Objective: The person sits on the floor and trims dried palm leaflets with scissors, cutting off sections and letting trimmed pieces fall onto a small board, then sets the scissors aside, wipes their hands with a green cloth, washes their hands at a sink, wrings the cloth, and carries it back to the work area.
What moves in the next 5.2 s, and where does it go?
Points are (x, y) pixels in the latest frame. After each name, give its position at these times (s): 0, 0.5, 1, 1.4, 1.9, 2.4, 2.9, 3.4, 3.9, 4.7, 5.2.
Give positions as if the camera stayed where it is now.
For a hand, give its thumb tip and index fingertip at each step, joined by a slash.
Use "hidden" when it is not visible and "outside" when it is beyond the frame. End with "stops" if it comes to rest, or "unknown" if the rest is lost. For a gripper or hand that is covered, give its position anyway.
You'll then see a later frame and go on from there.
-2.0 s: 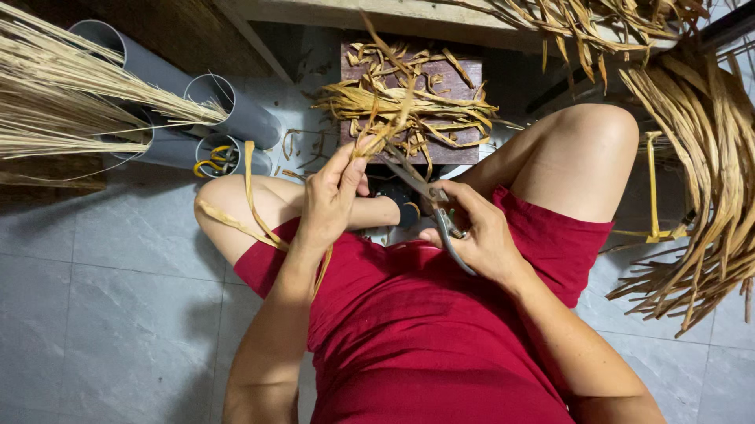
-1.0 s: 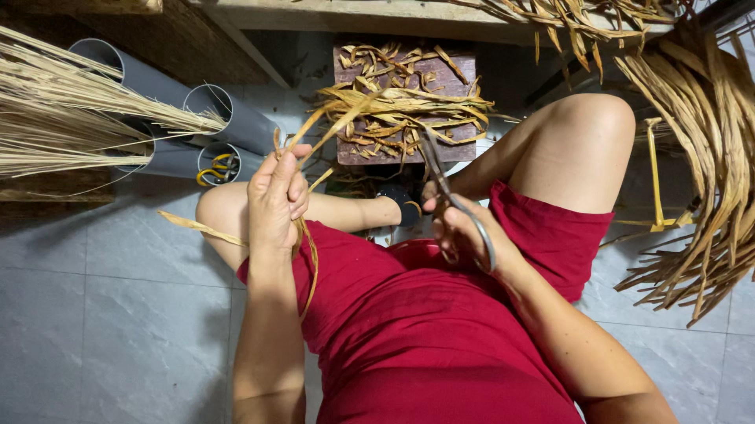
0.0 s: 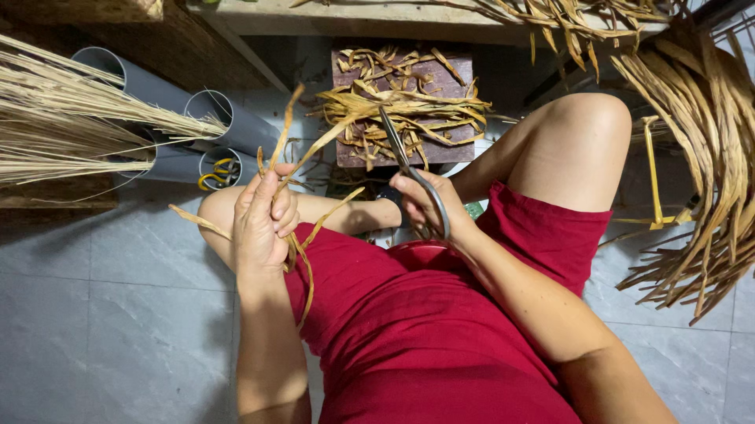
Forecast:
metal scissors: (407, 168) (399, 170) (408, 152) (395, 164) (402, 138) (358, 164) (456, 29) hidden hidden hidden hidden
small bunch of dried leaflets: (277, 179) (275, 190) (250, 193) (251, 195) (257, 195) (324, 149) (404, 135) hidden hidden hidden hidden
left hand: (266, 175)/(287, 170) (264, 185)/(287, 184) (240, 192)/(263, 189) (240, 194)/(265, 191) (248, 195)/(274, 192) (321, 157)/(332, 134) (412, 176)/(403, 146) unknown
right hand: (400, 182)/(395, 188) (404, 165)/(381, 181) (405, 153)/(390, 157) (398, 168)/(381, 178) (399, 150)/(392, 162) (348, 217)/(350, 182) (417, 76)/(424, 53) unknown

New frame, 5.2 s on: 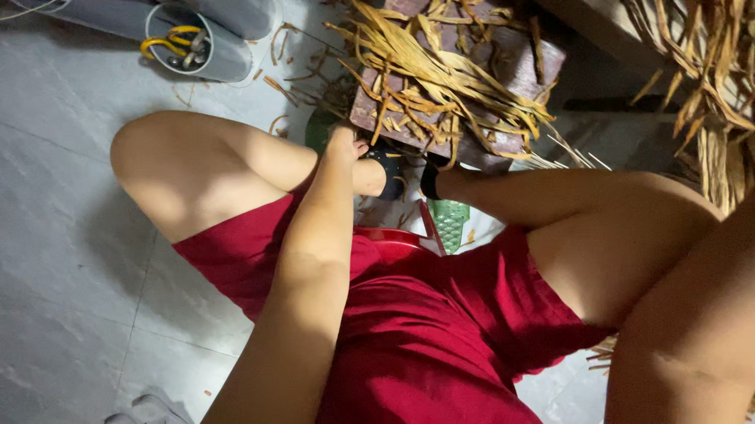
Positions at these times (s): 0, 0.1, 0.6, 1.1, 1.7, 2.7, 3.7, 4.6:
metal scissors: hidden hidden hidden hidden (505, 70) outside hidden (490, 56)
long single dried leaflet: hidden hidden hidden hidden (408, 96) outside hidden hidden
bunch of long dried leaflets: hidden hidden hidden hidden (446, 141) (320, 53) (372, 33) (385, 59)
left hand: (358, 105)/(364, 114) (362, 100)/(373, 111) (368, 117)/(367, 120) (419, 195)/(416, 192) (429, 172)/(440, 163) (330, 60)/(347, 34) (361, 54)/(375, 42) (374, 62)/(377, 48)
right hand: (681, 78)/(692, 71) (681, 80)/(691, 74) (678, 94)/(687, 84) (665, 73)/(674, 59) (493, 113)/(490, 77) (520, 17)/outside unknown

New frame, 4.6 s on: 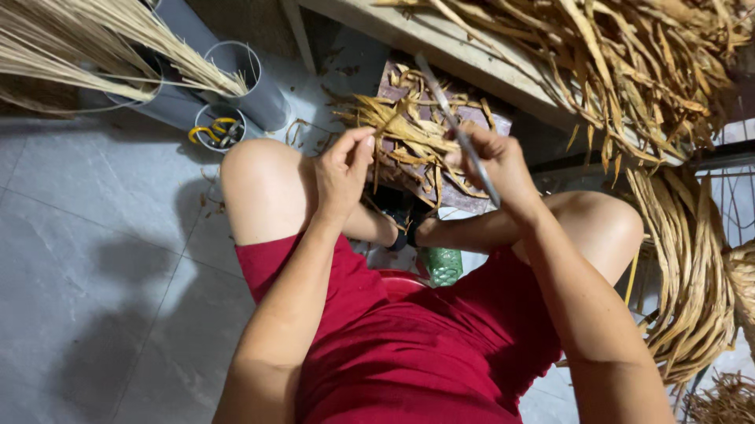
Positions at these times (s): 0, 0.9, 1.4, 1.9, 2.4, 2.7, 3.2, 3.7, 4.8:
metal scissors: (458, 132) (452, 122) (423, 184) (431, 132) (418, 181) (412, 208) (447, 117) (468, 100) (427, 101)
bunch of long dried leaflets: (377, 135) (365, 152) (344, 145) (343, 156) (358, 156) (343, 147) (345, 158) stops
left hand: (369, 137)/(371, 128) (379, 142)/(395, 150) (344, 132)/(355, 128) (337, 140)/(346, 140) (362, 138)/(380, 140) (337, 128)/(347, 121) (337, 132)/(347, 130) (346, 134)/(355, 137) (340, 130)/(359, 122)
right hand: (447, 160)/(450, 142) (455, 150)/(460, 126) (429, 197)/(419, 179) (443, 156)/(443, 129) (422, 203)/(414, 173) (420, 233)/(407, 209) (445, 148)/(449, 123) (458, 118)/(469, 95) (431, 126)/(432, 100)

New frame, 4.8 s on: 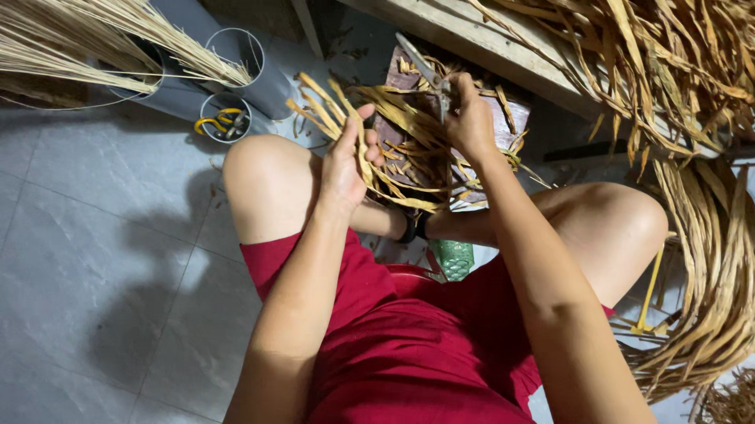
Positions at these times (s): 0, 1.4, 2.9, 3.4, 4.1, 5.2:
metal scissors: (440, 86) (412, 183) (458, 157) (447, 164) stops
bunch of long dried leaflets: (354, 144) (348, 122) (369, 146) (367, 136) (377, 142) (366, 151)
left hand: (348, 119)/(368, 109) (348, 103)/(351, 67) (389, 160)/(405, 147) (386, 152)/(402, 140) (383, 144)/(394, 148) (389, 147)/(391, 147)
right hand: (444, 113)/(445, 85) (424, 205)/(414, 177) (448, 184)/(447, 145) (432, 204)/(446, 152) (435, 186)/(455, 147) (432, 188)/(449, 152)

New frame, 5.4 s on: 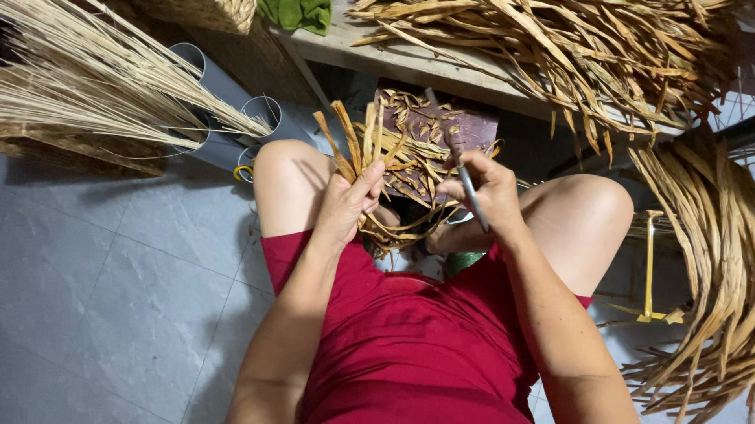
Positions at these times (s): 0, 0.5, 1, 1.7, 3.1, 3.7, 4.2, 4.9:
metal scissors: (458, 159) (401, 194) (394, 180) (374, 200) (404, 195) (401, 194) (417, 185) (393, 201)
bunch of long dried leaflets: (360, 171) (353, 158) (271, 194) (309, 221) (317, 163) (332, 169) (290, 163) (305, 171)
left hand: (379, 167)/(387, 167) (341, 142)/(364, 144) (206, 163)/(236, 174) (201, 195)/(133, 183) (314, 151)/(334, 146) (333, 158)/(350, 163) (280, 161)/(307, 152) (296, 167)/(319, 163)
right hand: (436, 189)/(445, 168) (383, 219)/(389, 183) (411, 191)/(410, 157) (395, 206)/(389, 179) (388, 220)/(398, 181) (385, 217)/(399, 182) (400, 206)/(402, 180) (387, 221)/(381, 209)

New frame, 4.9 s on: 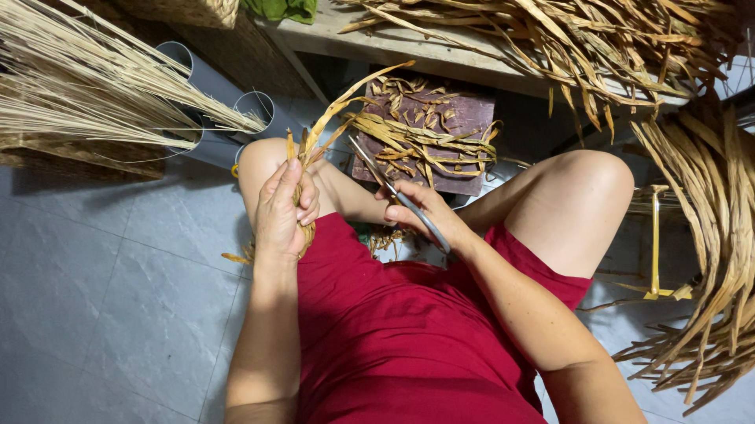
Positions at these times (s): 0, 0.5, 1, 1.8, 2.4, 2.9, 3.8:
metal scissors: (392, 191) (394, 195) (390, 191) (406, 169) (401, 171) (407, 193) (679, 9)
bunch of long dried leaflets: (301, 165) (306, 164) (281, 170) (288, 194) (294, 185) (392, 174) hidden
left hand: (291, 162)/(314, 156) (300, 163)/(324, 158) (271, 169)/(298, 161) (282, 192)/(309, 191) (296, 191)/(309, 173) (390, 194)/(373, 151) unknown
right hand: (387, 211)/(380, 200) (382, 217)/(377, 202) (391, 207)/(376, 199) (387, 183)/(391, 170) (378, 207)/(383, 167) (380, 210)/(383, 170) outside

